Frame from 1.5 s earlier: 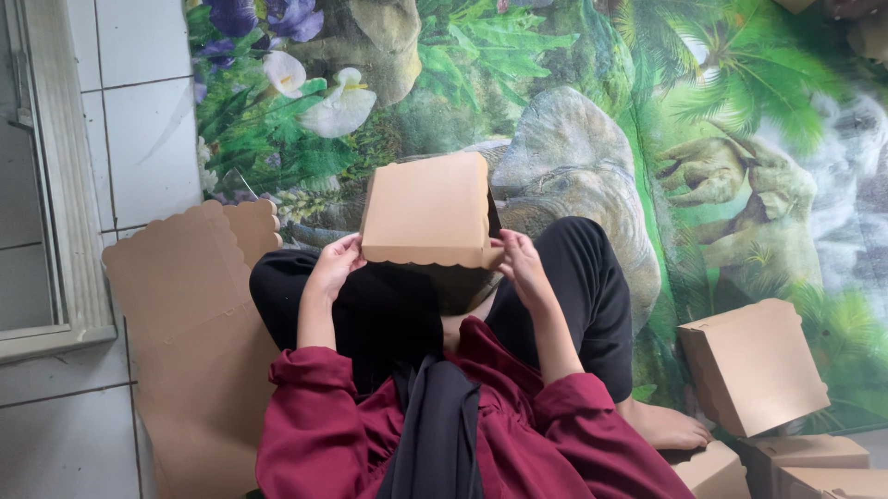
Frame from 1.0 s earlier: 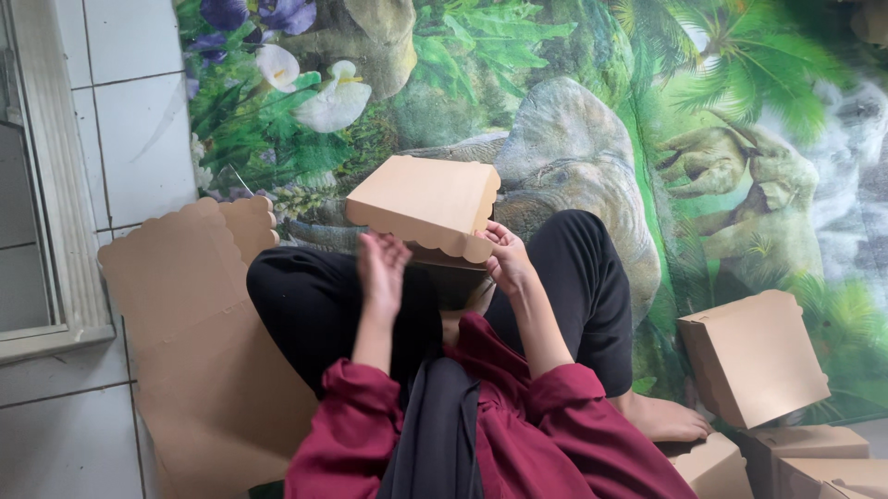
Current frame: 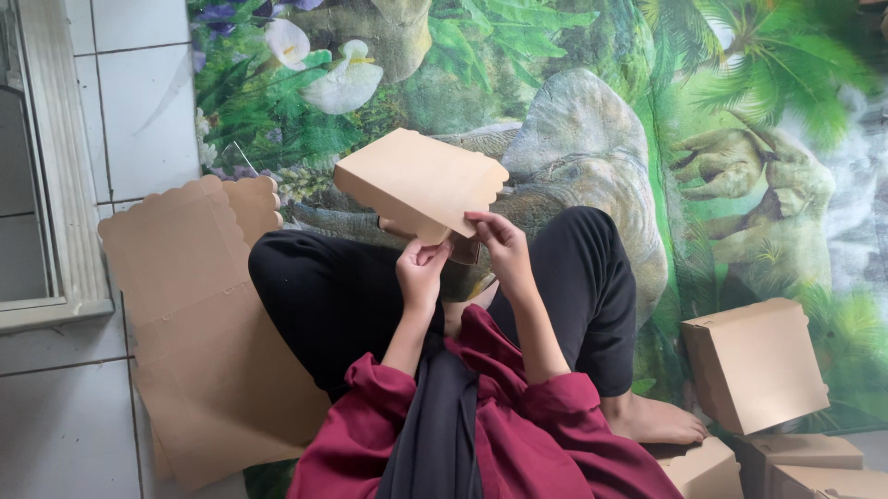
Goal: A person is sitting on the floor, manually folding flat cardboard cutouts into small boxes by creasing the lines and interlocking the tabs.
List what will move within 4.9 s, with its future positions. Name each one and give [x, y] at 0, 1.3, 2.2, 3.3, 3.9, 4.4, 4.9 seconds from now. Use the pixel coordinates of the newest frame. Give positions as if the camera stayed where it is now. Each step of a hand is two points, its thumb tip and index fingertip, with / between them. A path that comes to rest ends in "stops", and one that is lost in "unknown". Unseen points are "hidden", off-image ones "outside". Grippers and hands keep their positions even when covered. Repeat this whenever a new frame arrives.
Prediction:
left hand: [451, 244]/[444, 240] [472, 240]/[465, 241] [471, 239]/[464, 241] [473, 240]/[468, 239] [476, 239]/[469, 239] [463, 236]/[460, 238] [473, 239]/[463, 243]
right hand: [478, 221]/[470, 210] [475, 233]/[477, 229] [477, 232]/[475, 230] [487, 235]/[486, 227] [477, 237]/[476, 238] [476, 237]/[476, 219] [477, 230]/[475, 229]

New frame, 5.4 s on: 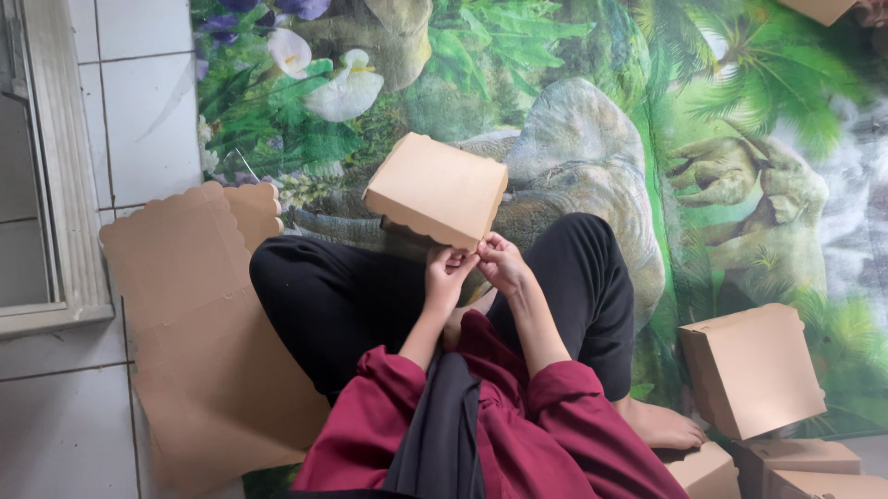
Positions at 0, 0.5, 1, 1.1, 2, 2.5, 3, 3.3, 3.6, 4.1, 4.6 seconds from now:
folded brown cardboard box: [437, 191] [445, 188] [451, 194] [448, 194] [436, 173] [435, 167] [435, 160] [434, 163] [433, 165] [430, 173] [434, 175]
left hand: [478, 256]/[466, 254] [375, 202]/[366, 203] [415, 236]/[389, 211] [408, 233]/[383, 210] [406, 222]/[380, 199] [426, 228]/[389, 197] [427, 216]/[394, 193] [416, 215]/[392, 196] [410, 220]/[376, 209] [406, 235]/[400, 228] [422, 247]/[416, 242]
right hand: [476, 243]/[483, 240] [498, 231]/[503, 204] [483, 239]/[507, 212] [481, 239]/[502, 209] [454, 230]/[475, 179] [455, 219]/[476, 173] [467, 212]/[482, 167] [465, 217]/[482, 171] [457, 219]/[483, 170] [461, 208]/[480, 170] [473, 199]/[485, 165]

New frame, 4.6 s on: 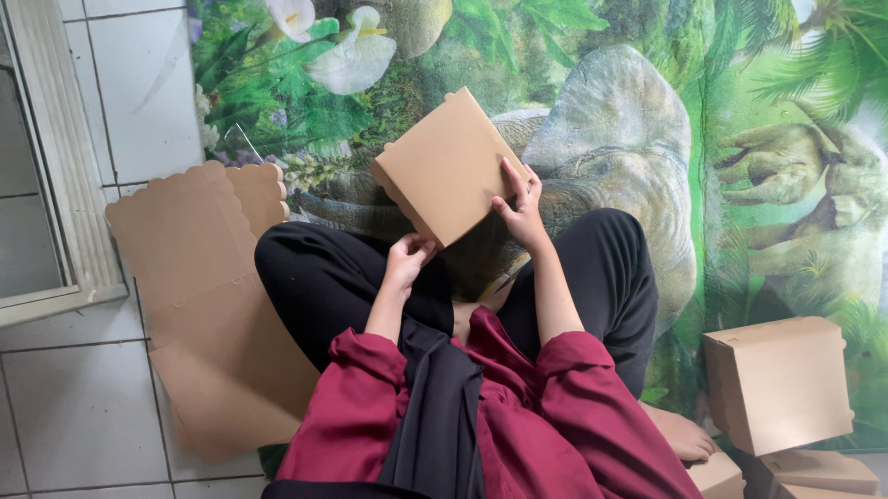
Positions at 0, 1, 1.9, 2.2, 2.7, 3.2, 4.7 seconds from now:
folded brown cardboard box: [448, 166] [457, 163] [457, 162] [460, 158] [462, 157] [459, 168] [523, 194]
left hand: [434, 240]/[428, 234] [427, 218]/[418, 216] [411, 216]/[384, 177] [414, 219]/[425, 165] [405, 197]/[423, 168] [416, 225]/[422, 173] [395, 224]/[398, 209]
right hand: [490, 199]/[505, 161] [468, 243]/[461, 204] [475, 239]/[467, 204] [495, 216]/[478, 196] [492, 225]/[509, 178] [475, 230]/[522, 170] [548, 245]/[531, 241]

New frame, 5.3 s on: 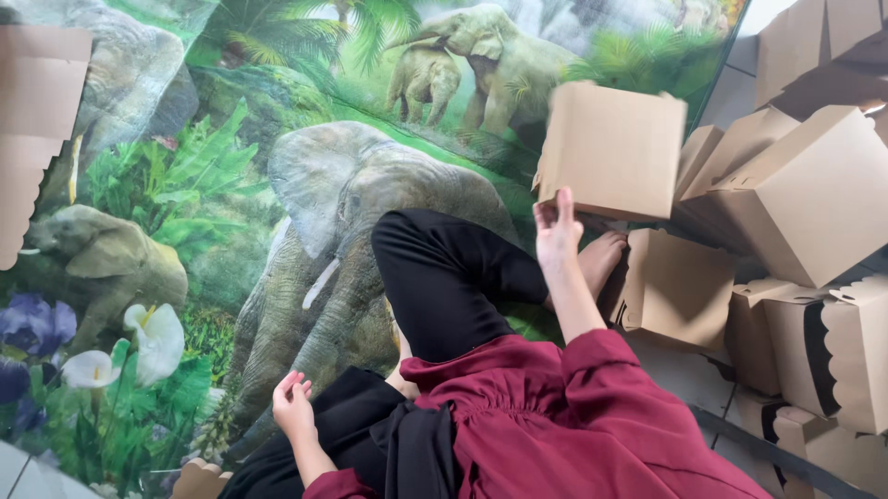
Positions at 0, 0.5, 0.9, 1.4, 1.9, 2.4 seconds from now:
left hand: [297, 385]/[294, 372] [298, 384]/[301, 370] [234, 472]/[222, 461] outside outside outside
right hand: [564, 190]/[562, 199] [531, 219]/[536, 216] [402, 287]/[391, 280] [376, 369]/[364, 366] [362, 351]/[356, 350] [358, 354]/[353, 354]

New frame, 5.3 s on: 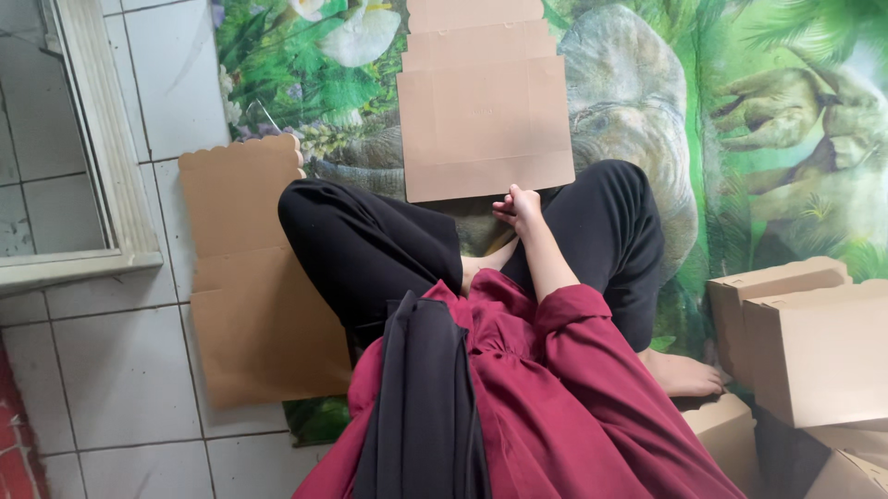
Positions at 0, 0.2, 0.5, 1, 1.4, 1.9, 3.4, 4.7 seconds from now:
flat scalloped cardboard cutout: [480, 69] [483, 65] [486, 45] [479, 48] [479, 46] [478, 47] [483, 52] [484, 52]
right hand: [512, 185]/[506, 194] [512, 183]/[510, 195] [548, 179]/[563, 167] [536, 174]/[573, 157] [552, 166]/[563, 157] [555, 168]/[551, 148] [551, 174]/[552, 148] [537, 198]/[535, 169]

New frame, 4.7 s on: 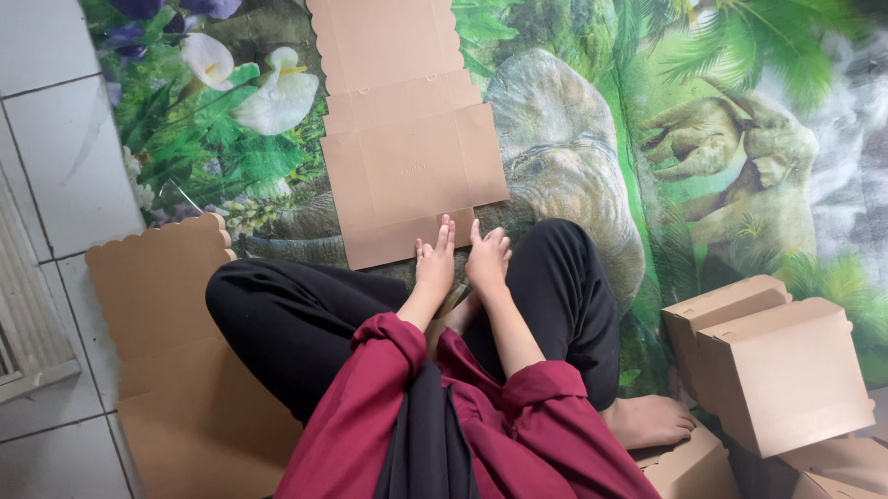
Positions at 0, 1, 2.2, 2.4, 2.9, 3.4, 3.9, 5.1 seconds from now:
flat scalloped cardboard cutout: [404, 114] [395, 119] [382, 109] [382, 108] [353, 141] [320, 189] stops
left hand: [438, 257]/[452, 223] [439, 258]/[452, 221] [253, 298]/[258, 279] [252, 299]/[257, 280] [289, 287]/[294, 261] [421, 269]/[420, 270] [419, 255]/[420, 255] [420, 262]/[423, 257]
right hand: [481, 252]/[475, 221] [476, 246]/[478, 225] [359, 274]/[354, 232] [367, 265]/[360, 242] [408, 284]/[400, 280] [450, 279]/[444, 264] [444, 255]/[440, 258] [434, 260]/[433, 259]

